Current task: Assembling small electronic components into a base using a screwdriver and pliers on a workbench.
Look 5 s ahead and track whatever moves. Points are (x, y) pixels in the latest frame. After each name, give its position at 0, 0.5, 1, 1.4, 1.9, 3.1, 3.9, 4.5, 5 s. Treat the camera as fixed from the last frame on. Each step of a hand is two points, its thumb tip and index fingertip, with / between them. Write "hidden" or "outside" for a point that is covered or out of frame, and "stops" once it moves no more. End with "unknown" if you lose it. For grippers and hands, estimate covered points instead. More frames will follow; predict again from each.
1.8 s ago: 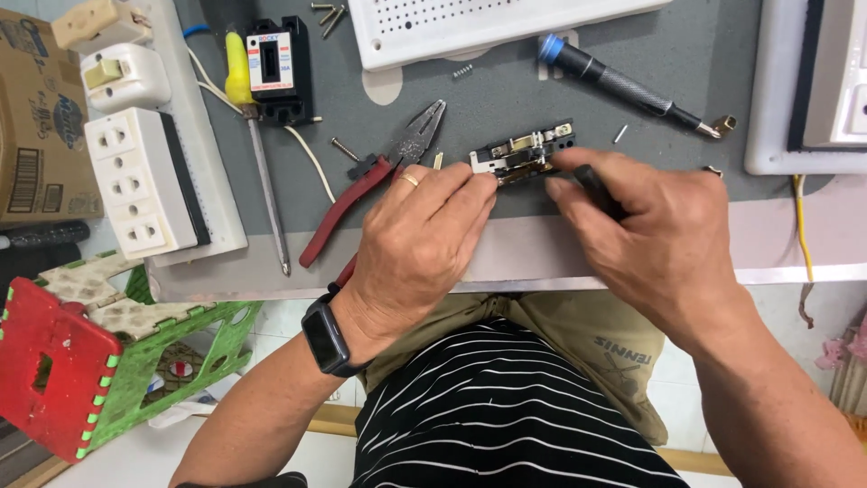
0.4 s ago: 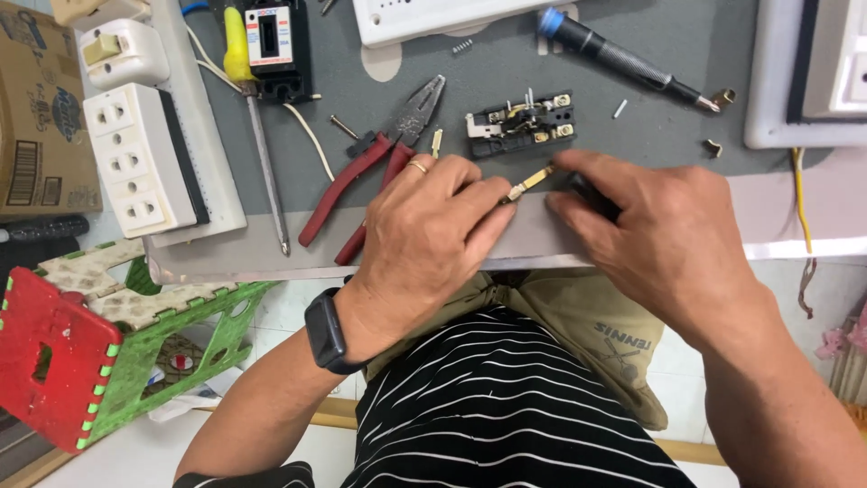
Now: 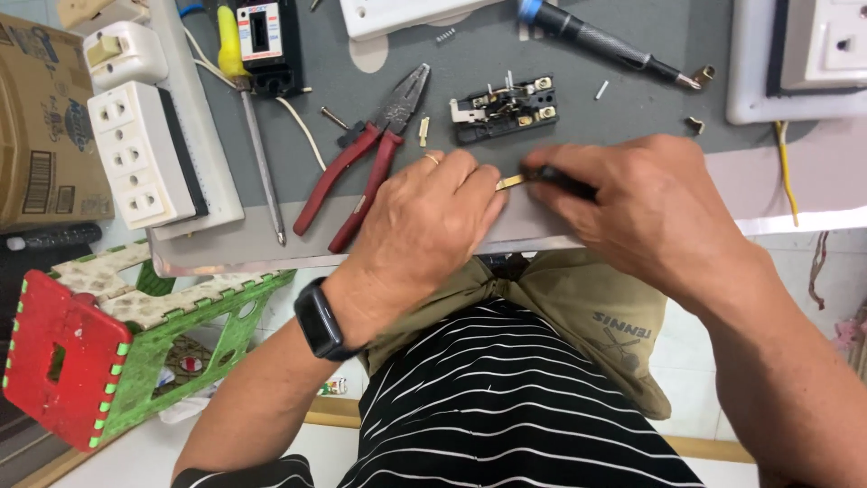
small black screwdriver: (561, 180) (566, 210) (619, 217) (609, 218) (629, 219) (605, 206) (610, 192) (606, 193) (597, 173)
flat brass contact strip: (511, 182) (515, 208) (535, 220) (526, 223) (529, 222) (519, 204) (520, 197) (516, 199) (509, 174)
small brass terminal clamp: (498, 189) (498, 205) (505, 208) hidden hidden (486, 202) (487, 206) (482, 206) (478, 181)
left hand: (500, 186)/(480, 194) (501, 213)/(505, 194) (505, 215)/(508, 202) (511, 218)/(512, 219) (514, 226)/(508, 224) (489, 210)/(491, 194) (484, 214)/(481, 199) (489, 210)/(478, 194) (478, 185)/(479, 171)
right hand: (539, 185)/(532, 163) (541, 213)/(539, 204) (568, 199)/(527, 221) (537, 231)/(535, 243) (569, 203)/(536, 233) (539, 203)/(540, 235) (540, 179)/(551, 217) (540, 180)/(542, 218) (536, 160)/(531, 188)

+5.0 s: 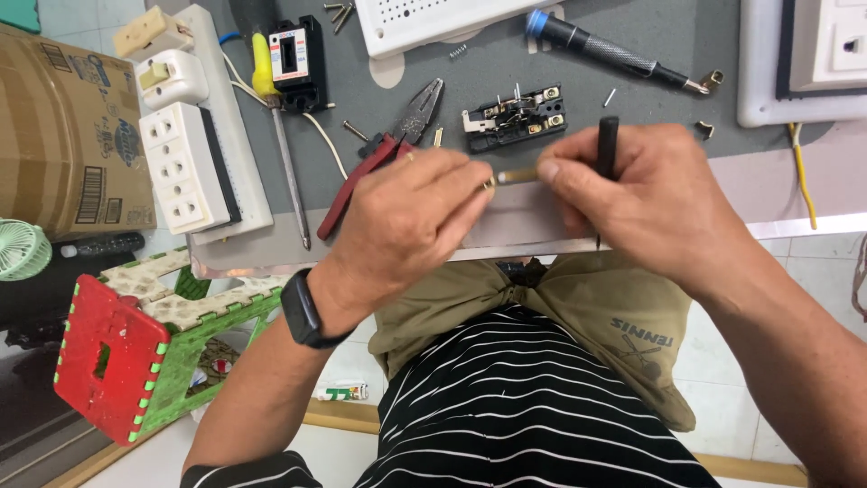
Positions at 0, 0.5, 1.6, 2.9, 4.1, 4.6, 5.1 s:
small black screwdriver: (604, 174) (588, 125) (589, 119) (668, 122) (539, 170) (541, 168) (553, 169)
flat brass contact strip: (518, 176) (507, 135) (512, 130) (521, 127) (513, 127) (515, 121) (525, 120)
left hand: (488, 186)/(488, 173) (479, 137)/(477, 139) (474, 126)/(473, 124) (457, 125)/(478, 129) (482, 127)/(482, 129) (473, 121)/(488, 134) (481, 117)/(485, 124)
right hand: (544, 163)/(540, 190) (540, 125)/(534, 149) (543, 121)/(545, 153) (601, 115)/(587, 114) (574, 160)/(529, 139) (582, 150)/(535, 135) (579, 150)/(552, 133)

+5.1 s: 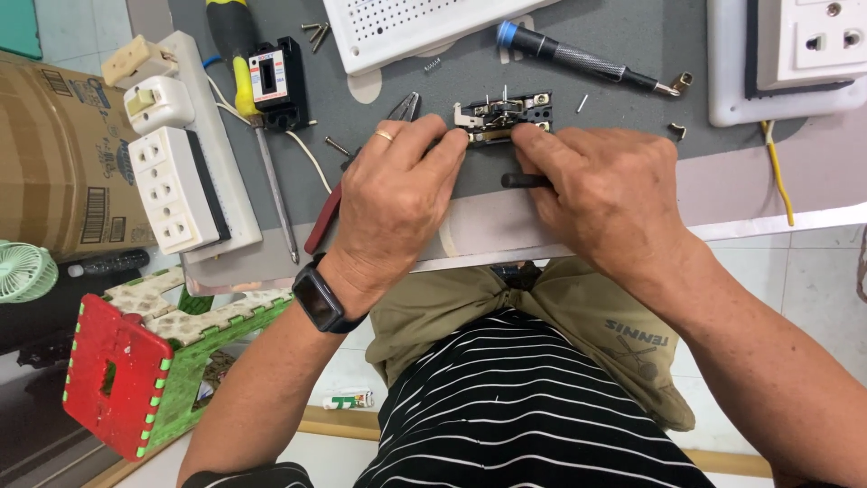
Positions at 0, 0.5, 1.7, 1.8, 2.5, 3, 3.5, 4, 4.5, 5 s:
black circuit breaker base: (504, 118) (504, 118) (504, 118) (504, 118) (504, 118) (504, 118) (504, 118) (504, 118) (504, 118) (522, 117)
small black screwdriver: (528, 180) (751, 147) (602, 149) (606, 149) (601, 145) (564, 151) (544, 158) (555, 156) (564, 148) (603, 150)
flat brass contact strip: (496, 134) (499, 133) (491, 119) (490, 119) (496, 121) (498, 122) (504, 123) (508, 125) (512, 126) (520, 126)
left hand: (452, 134)/(456, 140) (459, 138)/(462, 136) (468, 145)/(461, 124) (466, 146)/(460, 123) (466, 146)/(463, 121) (450, 147)/(466, 122) (448, 146)/(470, 121) (468, 137)/(472, 123) (477, 131)/(478, 127) (470, 146)/(466, 110)
right hand: (552, 160)/(524, 146) (694, 128)/(640, 125) (575, 127)/(579, 136) (582, 123)/(581, 138) (576, 116)/(573, 133) (533, 130)/(536, 146) (517, 139)/(520, 147) (523, 136)/(524, 141) (535, 132)/(537, 136) (566, 127)/(571, 134)

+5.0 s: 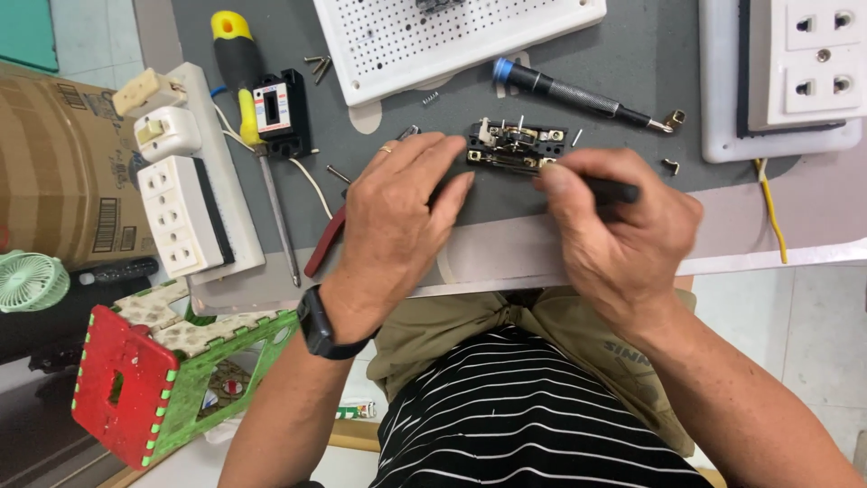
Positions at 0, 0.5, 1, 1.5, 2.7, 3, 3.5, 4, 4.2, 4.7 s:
black circuit breaker base: (516, 149) (522, 147) (531, 161) (532, 154) stops
small black screwdriver: (593, 187) (622, 200) (620, 204) (701, 194) (537, 211) (530, 227) (578, 218) (567, 231) (576, 219) (615, 219)
flat brass contact strip: (509, 161) (509, 161) (521, 171) (524, 165) (505, 178) (498, 187) (512, 223) (496, 234) (500, 236) (523, 226)
small brass terminal clamp: (474, 156) (483, 167) (491, 178) hidden hidden hidden hidden (480, 233) (486, 236) (477, 224)
left hand: (465, 175)/(460, 143) (480, 162)/(480, 153) (491, 178)/(486, 167) (496, 168)/(487, 173) (491, 183)/(490, 177) (489, 186)/(491, 181) (501, 225)/(500, 221) (482, 239)/(488, 228) (488, 240)/(492, 228) (482, 233)/(495, 210)
right hand: (557, 164)/(562, 170) (594, 180)/(591, 175) (596, 186)/(586, 190) (725, 179)/(682, 185) (565, 201)/(522, 181) (567, 193)/(512, 185) (522, 220)/(530, 231) (513, 233)/(517, 256) (513, 229)/(521, 262) (538, 221)/(539, 247)

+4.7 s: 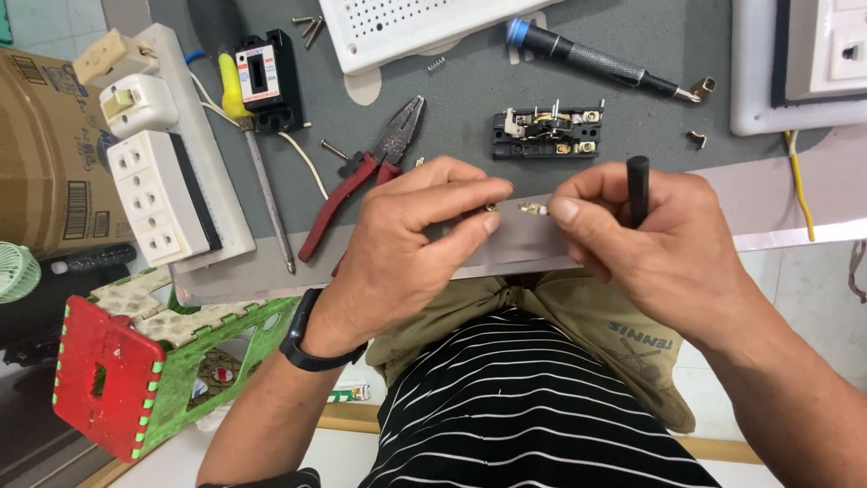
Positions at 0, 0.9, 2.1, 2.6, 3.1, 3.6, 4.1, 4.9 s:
small black screwdriver: (638, 201) (611, 204) (622, 149) (744, 147) (721, 135) (622, 183) (570, 207) (604, 239)
flat brass contact strip: (538, 209) (514, 218) (525, 167) (538, 147) (540, 141) (544, 142) (527, 145) (534, 142)
small brass terminal clamp: (490, 207) (488, 219) (503, 167) (509, 148) (511, 144) (505, 141) stops
left hand: (496, 216)/(512, 192) (492, 227)/(512, 174) (502, 166)/(506, 160) (505, 150)/(508, 139) (505, 147)/(508, 136) (502, 151)/(513, 128) (493, 149)/(499, 128) (494, 150)/(500, 120)
right hand: (553, 203)/(554, 231) (532, 211)/(534, 236) (552, 166)/(535, 160) (657, 140)/(643, 117) (670, 126)/(637, 106) (595, 180)/(588, 127) (582, 206)/(555, 149) (762, 171)/(702, 186)

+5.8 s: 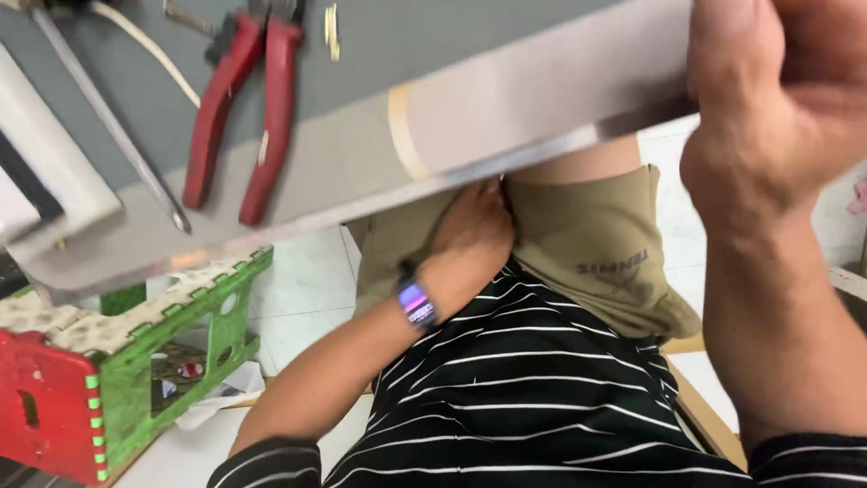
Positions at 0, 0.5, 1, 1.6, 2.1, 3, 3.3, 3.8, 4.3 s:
black circuit breaker base: hidden hidden outside outside outside outside outside outside (498, 22)
small black screwdriver: hidden hidden hidden (840, 33) (708, 10) (655, 38) (665, 40) (701, 32) (848, 111)
flat brass contact strip: hidden hidden outside outside (521, 14) (524, 22) (524, 18) (522, 26) (492, 54)
small brass terminal clamp: hidden hidden outside outside (478, 45) (484, 52) (482, 53) (494, 56) (453, 78)
left hand: (500, 230)/(496, 226) (496, 257)/(497, 262) (477, 281)/(482, 293) (462, 36)/outside (473, 23)/outside (475, 48)/outside (473, 59)/outside (515, 102)/outside (466, 87)/outside

